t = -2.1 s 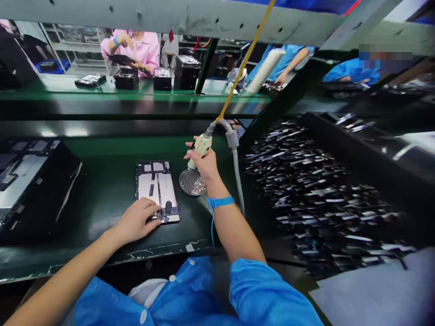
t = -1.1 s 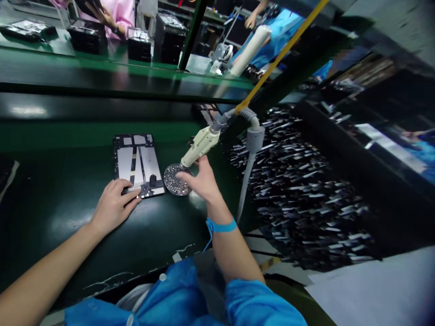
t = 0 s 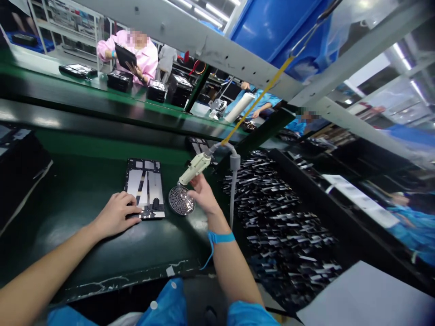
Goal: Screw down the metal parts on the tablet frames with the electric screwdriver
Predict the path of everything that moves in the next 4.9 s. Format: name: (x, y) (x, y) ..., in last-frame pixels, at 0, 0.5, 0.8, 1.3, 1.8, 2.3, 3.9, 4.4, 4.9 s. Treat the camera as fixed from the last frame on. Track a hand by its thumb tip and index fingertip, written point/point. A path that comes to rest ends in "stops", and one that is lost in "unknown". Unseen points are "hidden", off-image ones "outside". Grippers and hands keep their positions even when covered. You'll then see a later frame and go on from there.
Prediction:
cream electric screwdriver: (197, 167) (197, 170) (198, 171) (198, 172) (188, 178) (169, 186) (215, 193) (208, 192) (216, 189)
black tablet frame with silver plate: (145, 188) (152, 178) (154, 177) (154, 177) (147, 176) (141, 175) (100, 134) stops
black tablet frame with silver plate: (199, 147) (199, 147) (199, 147) (199, 147) (199, 147) (199, 147) (178, 146) (160, 151) (163, 215)
left hand: (139, 218)/(142, 214) (140, 217)/(143, 211) (140, 216)/(143, 210) (140, 216)/(143, 210) (143, 216)/(145, 208) (142, 216)/(145, 209) (169, 149)/(164, 145) (153, 140)/(151, 132) (120, 215)/(118, 201)
right hand: (185, 191)/(189, 167) (183, 171)/(188, 166) (184, 171)/(189, 166) (184, 171)/(189, 167) (174, 180)/(178, 173) (153, 194)/(157, 185) (191, 193)/(191, 192) (188, 191)/(188, 193) (193, 188)/(193, 183)

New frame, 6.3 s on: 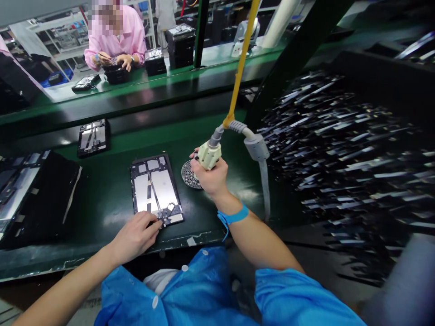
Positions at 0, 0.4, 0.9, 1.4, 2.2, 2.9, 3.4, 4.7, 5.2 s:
cream electric screwdriver: (209, 155) (209, 155) (209, 147) (200, 144) (201, 145) (170, 161) (170, 166) (202, 143) (165, 163)
black tablet frame with silver plate: (156, 190) (155, 188) (144, 172) (141, 161) (136, 160) (132, 162) (132, 160) (136, 160) (131, 161)
left hand: (155, 231)/(163, 224) (156, 227)/(165, 219) (158, 202)/(161, 199) (157, 189)/(161, 187) (156, 191)/(162, 187) (159, 190)/(163, 187) stops
right hand: (192, 160)/(193, 154) (192, 161)/(193, 155) (190, 152)/(193, 145) (184, 149)/(188, 141) (185, 149)/(190, 144) (153, 168)/(157, 159) (152, 173)/(156, 164) (186, 146)/(191, 141) (148, 169)/(153, 161)

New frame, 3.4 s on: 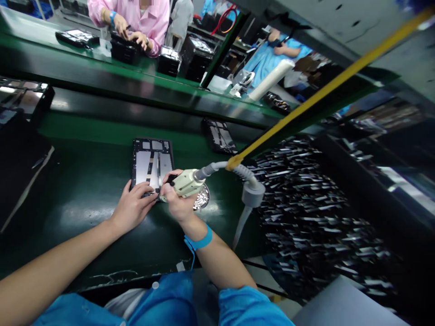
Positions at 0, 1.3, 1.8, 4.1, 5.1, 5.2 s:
cream electric screwdriver: (187, 183) (217, 166) (186, 179) (228, 193) (230, 186) (230, 184)
black tablet frame with silver plate: (152, 167) (165, 168) (151, 168) (115, 118) stops
black tablet frame with silver plate: (220, 136) (220, 136) (220, 136) (191, 129) (158, 204) (159, 203)
left hand: (153, 200)/(159, 198) (152, 200)/(157, 197) (153, 203)/(157, 195) (171, 125)/(166, 122) (152, 227)/(153, 219) (152, 223)/(151, 220)
right hand: (163, 185)/(169, 175) (200, 163)/(206, 159) (163, 180)/(169, 171) (217, 193)/(219, 186) (210, 184)/(214, 178) (211, 184)/(214, 179)

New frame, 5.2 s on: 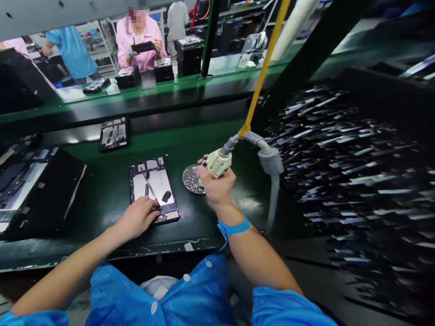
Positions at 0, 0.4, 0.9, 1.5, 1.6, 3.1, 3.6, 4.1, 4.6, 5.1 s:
cream electric screwdriver: (218, 162) (216, 164) (216, 165) (212, 147) (208, 146) (205, 146) (175, 170) (174, 174) (202, 153) (202, 147)
black tablet frame with silver plate: (153, 189) (157, 188) (155, 187) (151, 165) (148, 165) (137, 162) (132, 162) (129, 162) (130, 161) (132, 159)
left hand: (157, 210)/(159, 208) (151, 222)/(158, 219) (155, 221)/(162, 219) (161, 198)/(163, 197) (161, 196)/(164, 195) (160, 197)/(165, 195) (160, 198)/(165, 196) (160, 197)/(163, 192) (159, 198)/(165, 195) (159, 198)/(164, 195)
right hand: (199, 166)/(202, 161) (197, 169)/(200, 163) (196, 169)/(199, 163) (192, 152)/(196, 145) (190, 149)/(195, 143) (188, 149)/(193, 144) (158, 176)/(161, 166) (156, 179)/(157, 172) (185, 154)/(189, 147) (187, 150)/(192, 145)

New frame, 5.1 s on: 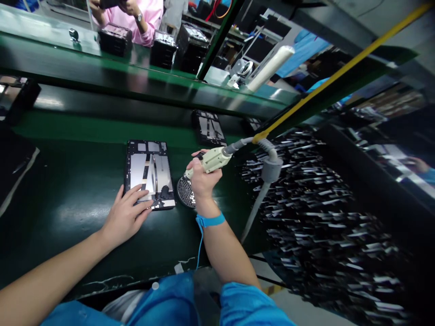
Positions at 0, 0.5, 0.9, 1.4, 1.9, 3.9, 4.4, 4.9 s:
cream electric screwdriver: (213, 160) (211, 159) (209, 177) (180, 188) (174, 192) (225, 188) (224, 182) (224, 178)
black tablet frame with silver plate: (150, 175) (150, 174) (128, 178) (113, 177) (127, 173) (136, 143) stops
black tablet frame with silver plate: (255, 126) (255, 126) (255, 126) (255, 126) (255, 126) hidden (176, 203) (182, 234)
right hand: (194, 158)/(200, 154) (193, 158)/(198, 154) (181, 174)/(188, 166) (154, 191)/(159, 180) (148, 196)/(153, 184) (215, 189)/(213, 184) (210, 183)/(209, 178) (204, 181)/(206, 174)

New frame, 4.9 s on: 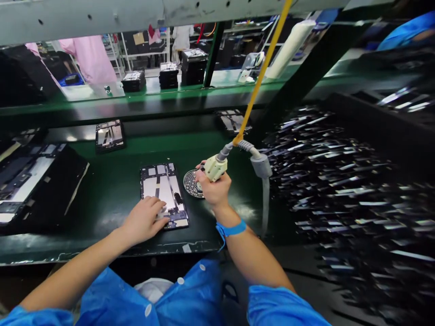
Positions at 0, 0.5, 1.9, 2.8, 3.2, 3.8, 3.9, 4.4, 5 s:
cream electric screwdriver: (215, 167) (213, 168) (214, 168) (213, 168) (213, 168) (214, 168) (214, 162) (206, 154) (210, 157)
black tablet frame with silver plate: (163, 196) (169, 194) (172, 183) (173, 187) (171, 187) (159, 175) (159, 172) (156, 167) (154, 168)
left hand: (166, 217)/(165, 210) (166, 221)/(167, 216) (158, 225)/(162, 220) (163, 230)/(170, 225) (164, 230)/(171, 224) (162, 207)/(166, 202) (163, 201)/(167, 197) stops
right hand: (197, 171)/(200, 166) (197, 172)/(199, 167) (197, 173)/(199, 167) (196, 173)/(198, 168) (196, 173)/(198, 168) (197, 170)/(201, 165) (196, 165)/(200, 159) (190, 156)/(194, 151) (194, 158)/(199, 155)

